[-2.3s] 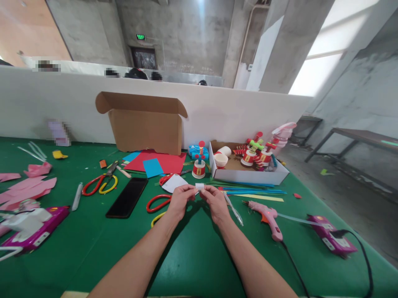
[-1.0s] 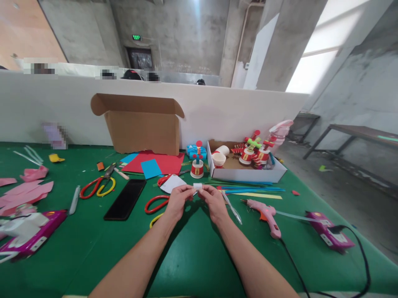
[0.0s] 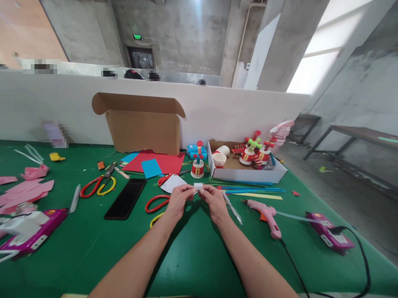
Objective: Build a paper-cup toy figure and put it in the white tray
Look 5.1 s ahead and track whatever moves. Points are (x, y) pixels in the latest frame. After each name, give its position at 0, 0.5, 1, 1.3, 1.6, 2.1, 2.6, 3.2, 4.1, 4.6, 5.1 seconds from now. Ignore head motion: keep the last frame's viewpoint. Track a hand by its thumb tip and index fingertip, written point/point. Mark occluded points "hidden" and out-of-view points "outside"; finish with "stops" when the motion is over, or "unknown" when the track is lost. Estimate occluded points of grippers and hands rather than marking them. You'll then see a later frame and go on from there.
right hand: (198, 189)/(200, 188) (204, 185)/(205, 183) (202, 188)/(201, 189) (203, 187)/(201, 189) (202, 188)/(201, 190) (201, 187)/(202, 188) (205, 184)/(204, 185) (201, 187)/(200, 188) (204, 184)/(203, 184) (205, 184)/(206, 185) (201, 186)/(201, 186)

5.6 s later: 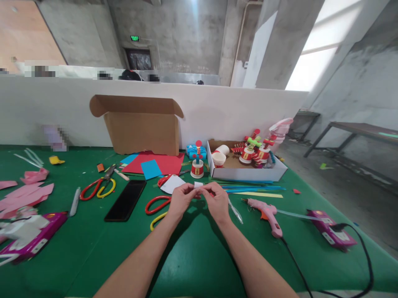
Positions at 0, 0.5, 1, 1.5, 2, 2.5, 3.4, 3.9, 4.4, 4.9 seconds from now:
small white paper roll: (198, 185) (194, 184) (191, 181) (191, 180) (191, 180) (191, 180) (192, 180) (191, 179) (191, 178) (197, 183)
left hand: (202, 189)/(199, 190) (197, 182)/(195, 188) (191, 179)/(191, 185) (194, 181)/(193, 183) (194, 182)/(193, 182) (194, 182)/(193, 182) (194, 182)/(193, 183) (193, 181)/(192, 183) (193, 182)/(191, 182) (200, 187)/(199, 187)
right hand: (201, 187)/(200, 191) (214, 178)/(211, 186) (201, 191)/(200, 194) (202, 185)/(199, 188) (203, 185)/(202, 188) (201, 186)/(200, 187) (200, 187)/(199, 186) (198, 189)/(197, 189) (199, 188)/(199, 190) (201, 186)/(201, 186)

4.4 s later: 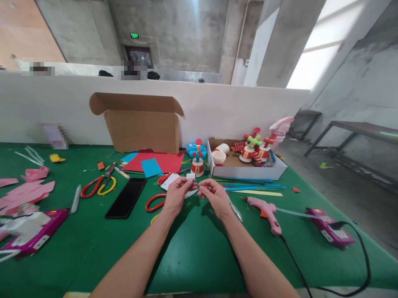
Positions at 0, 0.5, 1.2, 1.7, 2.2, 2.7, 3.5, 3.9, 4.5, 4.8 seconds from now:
small white paper roll: (191, 176) (197, 181) (187, 177) (192, 177) (195, 180) (199, 181) (206, 182) (210, 184) (215, 179) (217, 177)
large scissors with red and yellow handles: (162, 205) (162, 205) (162, 205) (162, 205) (162, 205) (162, 205) (162, 205) (176, 207) (183, 207) (197, 205)
left hand: (194, 180)/(191, 180) (200, 185)/(200, 185) (188, 176)/(189, 180) (195, 180)/(194, 180) (194, 180)/(195, 184) (199, 184)/(197, 192) (163, 216)/(167, 202) (156, 216)/(167, 198) (176, 211)/(179, 195) (185, 212)/(193, 194)
right hand: (199, 186)/(199, 188) (201, 184)/(201, 184) (193, 196)/(199, 206) (198, 187)/(200, 192) (200, 186)/(203, 176) (199, 186)/(201, 178) (210, 179)/(208, 180) (211, 178)/(209, 181) (219, 175)/(216, 177) (219, 175)/(216, 175)

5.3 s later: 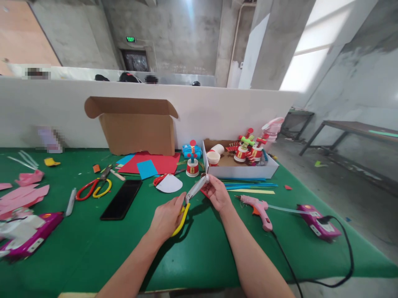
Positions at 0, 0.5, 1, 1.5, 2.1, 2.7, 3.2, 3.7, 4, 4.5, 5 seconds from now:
small white paper roll: (206, 177) (206, 177) (206, 176) (206, 177) (207, 177) (210, 174) (209, 176) (188, 199) (196, 188) (193, 196) (186, 187)
large scissors with red and yellow handles: (186, 204) (185, 203) (185, 203) (185, 203) (186, 203) (164, 205) (143, 213) (139, 215) stops
left hand: (179, 211)/(185, 194) (179, 210)/(184, 194) (179, 209)/(184, 194) (179, 210)/(185, 195) (180, 211)/(187, 195) (157, 211)/(165, 198) (139, 212)/(146, 204) (159, 181)/(161, 180) (182, 192)/(185, 188) (191, 200)/(192, 196) (184, 192)/(186, 191)
right hand: (208, 175)/(205, 175) (207, 175)/(204, 175) (207, 175)/(205, 175) (208, 175)/(205, 174) (207, 175)/(205, 174) (213, 173)/(213, 171) (212, 174)/(212, 173) (186, 197)/(190, 195) (194, 183)/(198, 189) (195, 185)/(194, 193) (209, 202)/(210, 196)

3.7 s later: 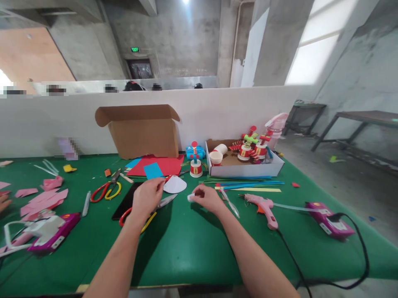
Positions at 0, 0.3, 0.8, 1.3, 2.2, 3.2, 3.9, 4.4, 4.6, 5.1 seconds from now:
small white paper roll: (191, 198) (198, 188) (196, 195) (188, 187) (192, 188) (197, 186) stops
red paper strip: (206, 191) (206, 191) (206, 191) (206, 191) (195, 200) (199, 186) (201, 182) (201, 182) stops
left hand: (162, 182)/(165, 181) (185, 191)/(188, 188) (193, 199)/(195, 196) (187, 192)/(189, 191) (192, 192)/(193, 189) (195, 191)/(196, 188) (196, 193)/(199, 191) stops
right hand: (189, 196)/(193, 194) (196, 182)/(200, 189) (197, 185)/(197, 192) (212, 201)/(213, 195) (198, 193)/(194, 194) (199, 185)/(195, 188) (199, 186)/(198, 187) (200, 187)/(198, 187) (200, 193)/(196, 185) (193, 203)/(193, 184)

